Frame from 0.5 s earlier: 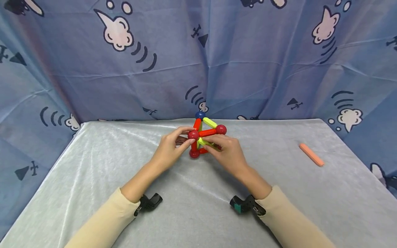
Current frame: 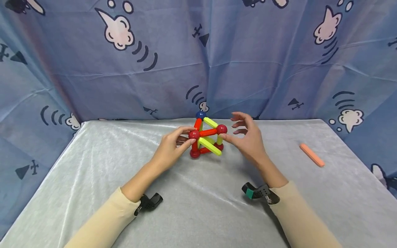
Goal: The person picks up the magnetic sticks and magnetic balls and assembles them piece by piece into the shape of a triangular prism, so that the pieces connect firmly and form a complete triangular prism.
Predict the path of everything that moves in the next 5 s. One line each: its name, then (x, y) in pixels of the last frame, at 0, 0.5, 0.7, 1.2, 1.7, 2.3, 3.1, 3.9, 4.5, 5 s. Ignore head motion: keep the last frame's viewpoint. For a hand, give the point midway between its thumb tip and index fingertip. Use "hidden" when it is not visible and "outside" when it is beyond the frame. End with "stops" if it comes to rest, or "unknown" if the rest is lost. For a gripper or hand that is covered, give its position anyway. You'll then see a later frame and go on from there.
peach magnetic stick: (312, 155) (312, 155) (312, 155) (312, 155) (312, 155) (312, 155) hidden (274, 125) (216, 138) (205, 143)
left hand: (202, 135) (203, 135) (202, 135) (203, 135) (215, 147) (201, 133) stops
right hand: (229, 128) (220, 142) (219, 142) (219, 142) (227, 135) (221, 142) unknown

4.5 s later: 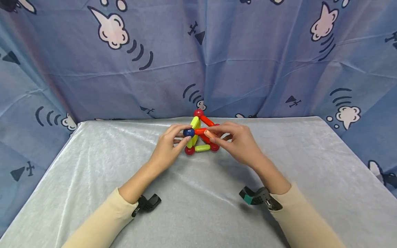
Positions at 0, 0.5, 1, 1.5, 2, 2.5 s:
peach magnetic stick: (212, 136) (202, 142) (204, 145) (203, 142) (204, 141) hidden
right hand: (215, 134) (203, 139) (221, 125) (218, 133) (216, 135) unknown

